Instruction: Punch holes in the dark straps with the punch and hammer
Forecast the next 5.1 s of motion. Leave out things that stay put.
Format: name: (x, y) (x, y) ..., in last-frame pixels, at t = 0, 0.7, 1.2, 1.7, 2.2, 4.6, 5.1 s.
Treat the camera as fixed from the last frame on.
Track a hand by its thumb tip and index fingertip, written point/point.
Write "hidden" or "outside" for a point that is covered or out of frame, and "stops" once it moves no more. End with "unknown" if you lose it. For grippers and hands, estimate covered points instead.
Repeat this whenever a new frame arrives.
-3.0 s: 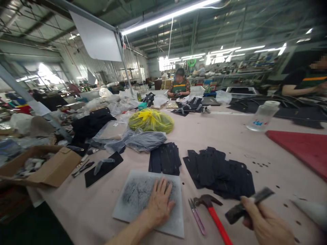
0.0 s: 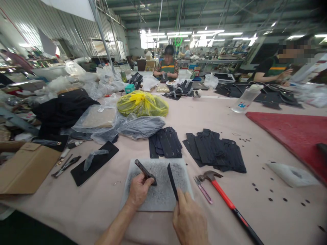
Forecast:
metal hole punch: (146, 172) (147, 168) (155, 171) (158, 172) (160, 172) (166, 171) (166, 171)
red-handled claw hammer: (226, 199) (226, 199) (226, 199) (226, 199) (226, 199) (227, 156) (227, 188)
dark strap: (173, 182) (163, 193) (163, 203) stops
left hand: (152, 179)/(153, 178) (155, 174)/(156, 174) (163, 176)/(164, 173) (164, 176)/(166, 174) (164, 176)/(167, 174) (164, 178)/(167, 179) (165, 177)/(168, 177)
right hand: (178, 204)/(175, 190) (159, 208)/(160, 189) (164, 237)/(163, 193) (165, 233)/(164, 191) (164, 229)/(164, 191) (228, 186)/(234, 191) (235, 204)/(239, 217)

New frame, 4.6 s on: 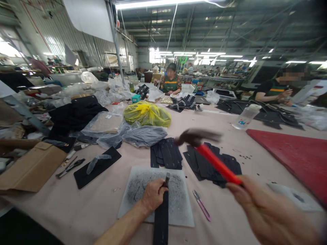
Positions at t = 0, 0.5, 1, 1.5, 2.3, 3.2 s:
metal hole punch: (167, 181) (166, 181) (163, 179) (152, 171) (156, 190) (157, 191)
red-handled claw hammer: (224, 170) (226, 204) (246, 229) stops
dark strap: (161, 214) (161, 214) (161, 214) (162, 212) (162, 185) (164, 184)
left hand: (164, 188)/(167, 189) (165, 188)/(168, 188) (165, 186)/(168, 186) (158, 177)/(159, 178) (161, 197)/(165, 195) (161, 196)/(165, 193)
right hand: (223, 198)/(230, 204) (233, 221)/(237, 236) (181, 229)/(182, 202) outside/(161, 200) (169, 209)/(168, 188) (169, 205)/(169, 185)

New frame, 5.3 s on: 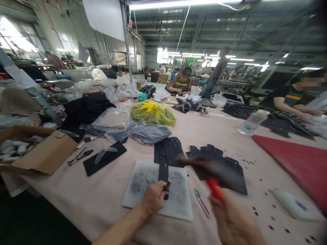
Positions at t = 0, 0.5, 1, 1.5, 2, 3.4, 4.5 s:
metal hole punch: (168, 188) (168, 191) (166, 188) (154, 171) (145, 172) stops
red-handled claw hammer: (217, 192) (199, 204) (224, 214) (242, 222) stops
dark strap: (163, 177) (163, 177) (163, 177) (165, 177) (163, 179) (215, 161) (215, 161)
dark strap: hidden hidden hidden hidden hidden (175, 147) (167, 195)
left hand: (163, 192)/(165, 194) (164, 192)/(166, 193) (163, 192)/(166, 193) (160, 179)/(162, 179) (150, 177)/(150, 178) stops
right hand: (219, 201)/(217, 206) (206, 206)/(209, 212) unknown

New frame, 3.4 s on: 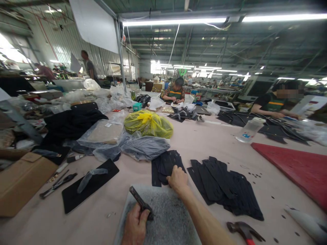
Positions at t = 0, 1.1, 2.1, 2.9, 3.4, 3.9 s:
metal hole punch: (141, 202) (141, 201) (164, 202) stops
dark strap: (175, 163) (171, 239) outside stops
left hand: (147, 208)/(150, 206) (147, 209)/(148, 209) (169, 208)/(172, 207) stops
right hand: (170, 177)/(173, 171) (167, 218)/(160, 221) outside/(169, 233) outside/(171, 230) stops

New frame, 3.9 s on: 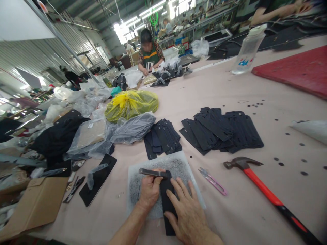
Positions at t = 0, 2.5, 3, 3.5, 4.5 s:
metal hole punch: (154, 174) (166, 172) (167, 169) (164, 172) (149, 184)
dark strap: (169, 204) (168, 206) hidden hidden (162, 178)
left hand: (161, 175)/(164, 172) (163, 178)/(165, 179) (168, 181)/(170, 179) (165, 180)/(168, 179) (155, 190)/(160, 186)

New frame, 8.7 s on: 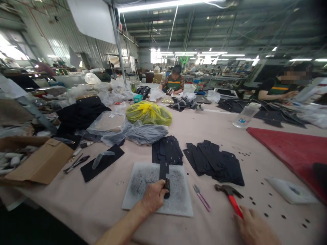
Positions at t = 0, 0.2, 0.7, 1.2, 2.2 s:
metal hole punch: (167, 186) (165, 182) (143, 167) (142, 172) (141, 173)
red-handled claw hammer: (238, 211) (242, 217) stops
dark strap: (164, 176) (164, 176) (164, 179) (165, 181) (184, 188)
left hand: (164, 190)/(166, 192) (164, 189)/(167, 190) (150, 173)/(151, 174) (147, 176)/(148, 176) (146, 176)/(148, 175)
right hand: (232, 210)/(230, 206) (192, 197)/(188, 184) (174, 198)/(167, 181) (167, 177)/(171, 167) (185, 187)/(186, 183)

